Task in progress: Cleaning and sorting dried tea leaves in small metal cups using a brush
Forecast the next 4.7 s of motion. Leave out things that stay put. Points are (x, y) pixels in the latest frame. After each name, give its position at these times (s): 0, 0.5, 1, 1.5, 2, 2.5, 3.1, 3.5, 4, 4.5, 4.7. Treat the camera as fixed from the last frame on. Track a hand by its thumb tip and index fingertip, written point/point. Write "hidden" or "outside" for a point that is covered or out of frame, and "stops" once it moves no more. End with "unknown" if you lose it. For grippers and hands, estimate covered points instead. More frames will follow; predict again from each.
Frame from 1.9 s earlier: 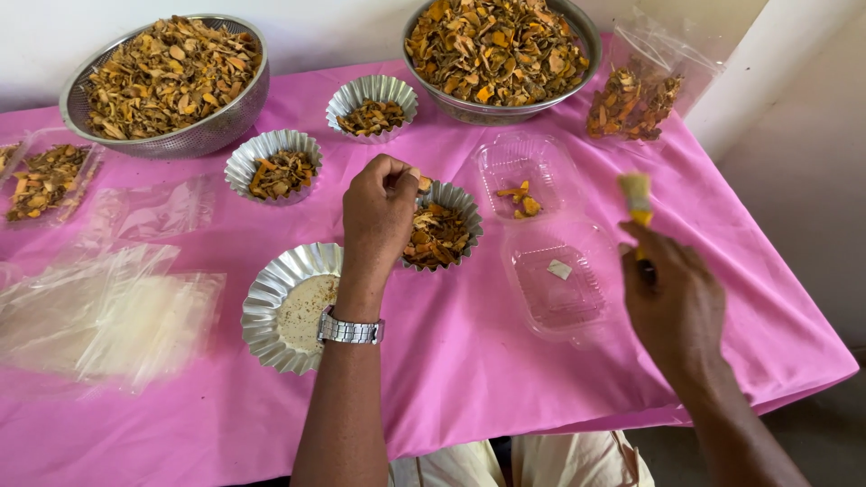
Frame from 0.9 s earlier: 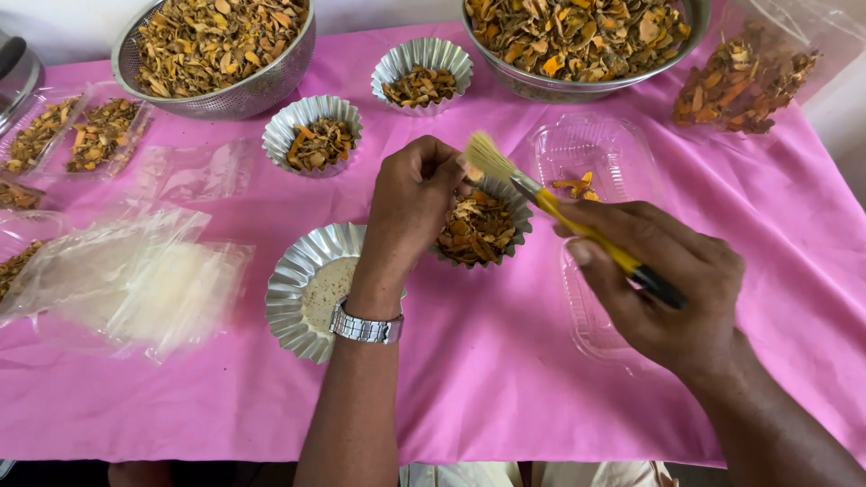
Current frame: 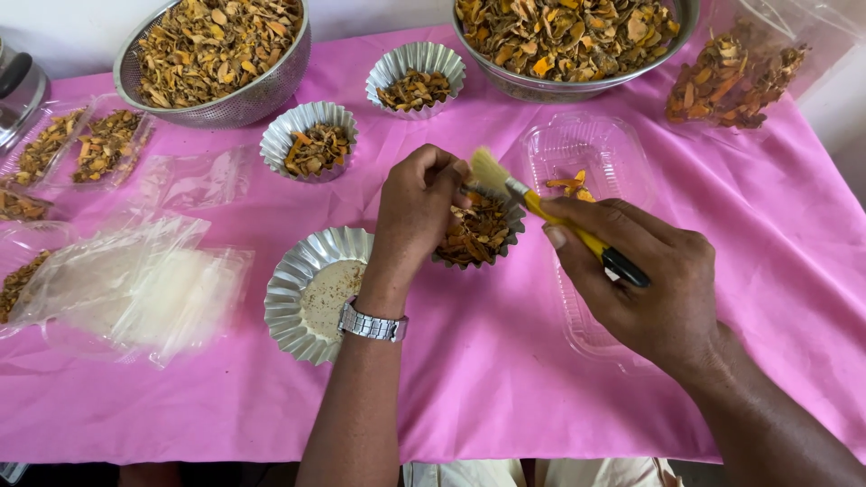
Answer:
yellow-handled brush: (555, 216) (536, 222) (569, 206) (565, 206) (720, 118) (681, 132) (634, 160) (555, 219) (544, 230) (556, 216) (562, 223)
round dried orange slice: (461, 168) (464, 165) (467, 162) (477, 169) (614, 197) stops
pale dried orange slice: hidden hidden hidden hidden hidden hidden (456, 188) (458, 180) (460, 169) stops
left hand: (463, 163)/(467, 177) (456, 164)/(460, 177) (456, 171)/(463, 166) (469, 183)/(472, 164) (593, 165)/(596, 164) (448, 200)/(458, 205) (441, 186)/(454, 192) (457, 182)/(473, 178) (456, 170)/(460, 174) stops
right hand: (557, 232)/(546, 203) (543, 242)/(533, 214) (571, 224)/(566, 196) (565, 223)/(558, 195) (715, 135)/(723, 110) (677, 147)/(684, 120) (633, 171)/(633, 149) (555, 236)/(552, 206) (546, 243)/(540, 223) (556, 238)/(553, 207) (563, 241)/(557, 217)

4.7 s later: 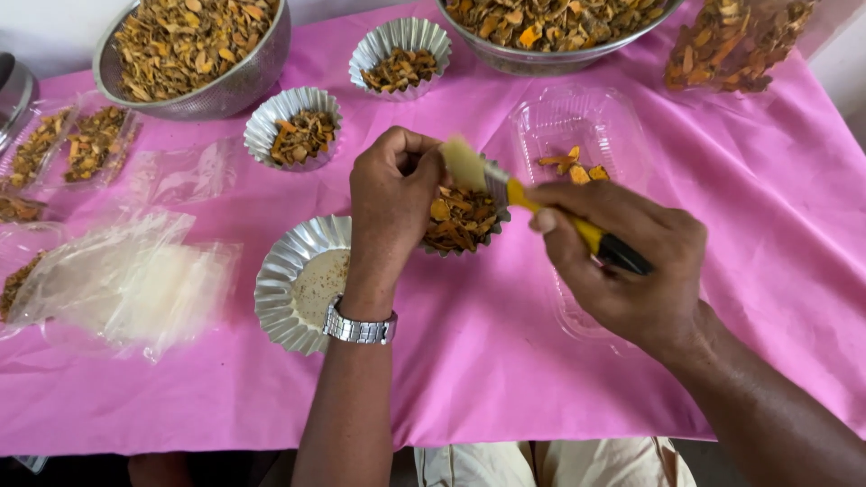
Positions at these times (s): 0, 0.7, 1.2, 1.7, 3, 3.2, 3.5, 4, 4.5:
yellow-handled brush: (540, 203) (543, 195) (612, 131) (657, 112) (536, 201) (544, 203) (541, 203) (523, 209) (549, 183)
pale dried orange slice: (443, 154) (444, 157) (456, 153) (579, 174) stops
left hand: (438, 152)/(445, 156) (444, 163)/(448, 146) (442, 163)/(451, 146) (512, 138)/(520, 139) (436, 174)/(445, 177) (444, 163)/(451, 154) (450, 160)/(446, 148) (434, 157)/(443, 144) (430, 150)/(441, 132)
right hand: (541, 221)/(536, 196) (548, 204)/(540, 183) (617, 139)/(613, 122) (654, 128)/(657, 102) (533, 216)/(524, 188) (548, 208)/(540, 197) (545, 212)/(538, 196) (523, 223)/(514, 199) (548, 192)/(542, 174)

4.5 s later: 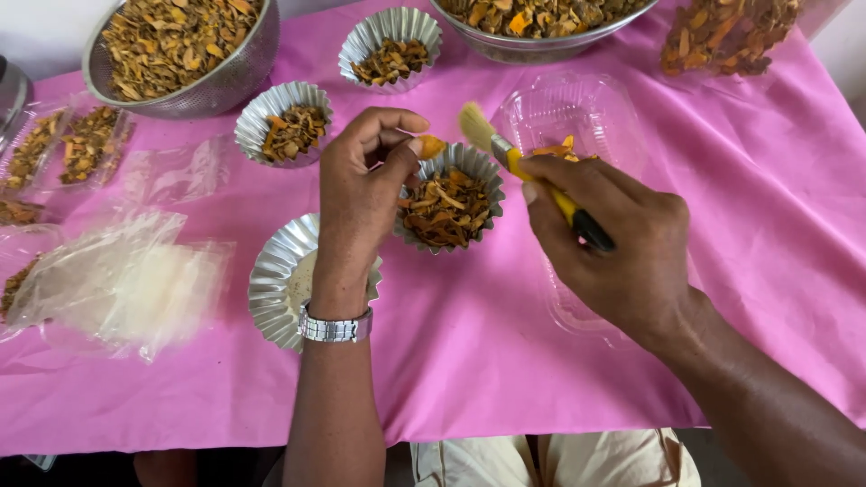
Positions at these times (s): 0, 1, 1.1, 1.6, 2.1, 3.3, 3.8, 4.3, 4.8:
yellow-handled brush: (533, 176) (510, 205) (513, 202) (617, 99) (647, 85) (523, 199) (517, 204) (523, 194) (590, 129)
oval dried orange slice: (429, 146) (414, 145) (414, 146) (474, 132) hidden (592, 146) stops
long thin dried orange slice: hidden hidden hidden hidden hidden (424, 138) (429, 143) (452, 141) (476, 139)
left hand: (415, 145)/(424, 126) (410, 125)/(413, 147) (410, 124)/(415, 148) (449, 138)/(458, 137) (472, 141)/(484, 137) (417, 128)/(419, 145) (419, 133)/(425, 141) (431, 166)/(440, 151) (456, 162)/(463, 147)
right hand: (532, 185)/(525, 166) (510, 214)/(503, 198) (516, 212)/(509, 192) (619, 115)/(615, 94) (642, 109)/(645, 84) (526, 208)/(516, 192) (522, 210)/(509, 200) (523, 204)/(516, 186) (595, 135)/(587, 119)

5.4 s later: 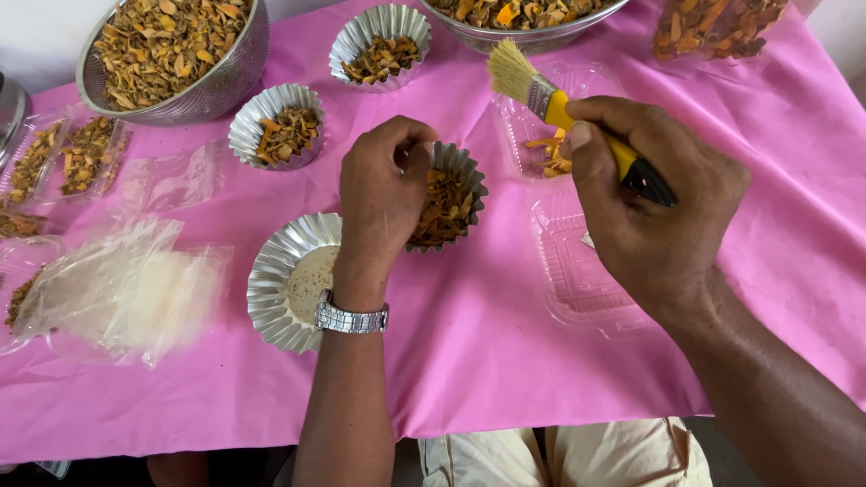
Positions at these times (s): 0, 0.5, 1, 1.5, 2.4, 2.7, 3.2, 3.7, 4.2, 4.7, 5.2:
yellow-handled brush: (576, 122) (564, 136) (549, 147) (503, 192) (532, 164) (534, 157) (532, 162) (529, 167) (512, 195) (516, 182) (610, 98)
tapered dried orange slice: hidden hidden (438, 168) (437, 163) (434, 152) (430, 141) (436, 135) (438, 139) (424, 125) (413, 130) (518, 124)
left hand: (422, 146)/(438, 144) (414, 180)/(424, 177) (417, 168)/(425, 171) (418, 163)/(436, 147) (423, 149)/(430, 143) (417, 140)/(424, 131) (424, 139)/(433, 122) (427, 144)/(436, 121) (409, 125)/(418, 125) (415, 129)/(418, 137) (520, 112)/(523, 117)
right hand: (584, 126)/(576, 109) (569, 142)/(563, 125) (558, 154)/(548, 139) (502, 200)/(492, 186) (529, 177)/(519, 157) (533, 160)/(530, 146) (540, 172)/(531, 153) (533, 175)/(526, 157) (524, 200)/(507, 192) (523, 203)/(516, 183) (614, 110)/(607, 94)

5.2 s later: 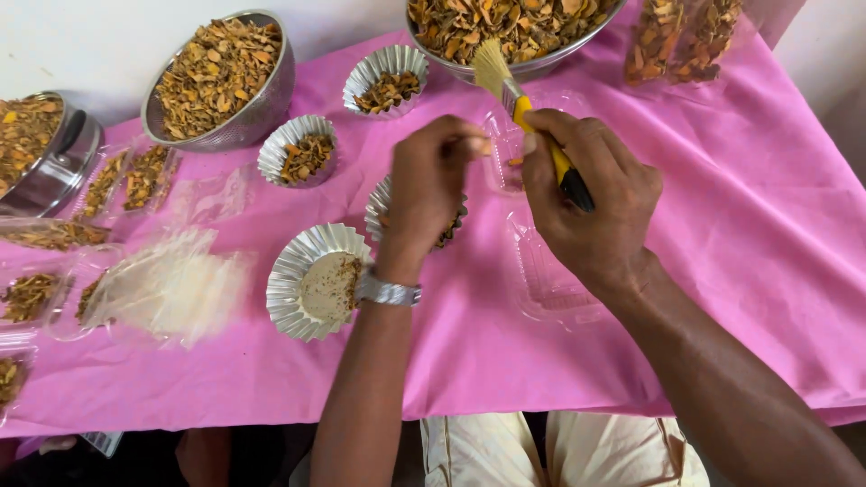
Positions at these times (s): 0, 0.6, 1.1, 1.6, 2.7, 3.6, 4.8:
yellow-handled brush: (532, 124) (506, 148) (476, 180) (476, 185) (455, 210) (464, 200) (557, 112)
left hand: (485, 136)/(489, 140) (398, 191)/(416, 191) (410, 209)/(413, 211) (402, 212)/(414, 217) (397, 170)/(385, 165) (397, 157)/(398, 173) (504, 130)/(518, 147)
right hand: (536, 134)/(529, 122) (506, 156)/(501, 143) (478, 184)/(476, 174) (475, 189)/(472, 178) (456, 222)/(452, 207) (471, 218)/(469, 204) (562, 124)/(553, 110)

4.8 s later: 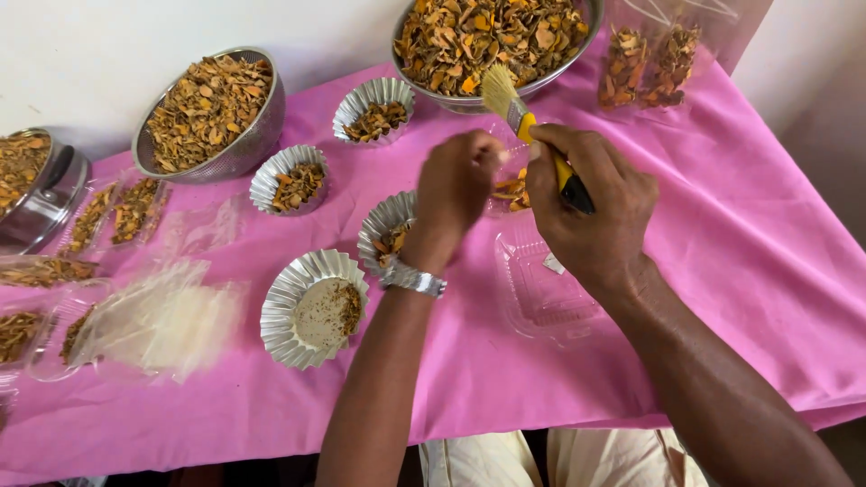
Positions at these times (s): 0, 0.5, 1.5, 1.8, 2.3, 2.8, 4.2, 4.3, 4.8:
yellow-handled brush: (539, 138) (509, 158) (454, 237) (450, 235) (460, 219) (463, 216) (458, 220) (458, 221) (441, 233)
left hand: (490, 153)/(503, 168) (385, 236)/(410, 223) (389, 198)/(392, 204) (390, 197)/(394, 198) (383, 197)/(385, 197) (385, 199)/(387, 197) (385, 199)/(388, 198) (382, 204)/(386, 196) (391, 202)/(400, 191)
right hand: (543, 149)/(534, 136) (516, 167)/(507, 152) (455, 244)/(449, 234) (453, 239)/(444, 235) (463, 223)/(453, 213) (467, 219)/(456, 211) (461, 223)/(449, 216) (461, 223)/(449, 217) (441, 242)/(437, 231)

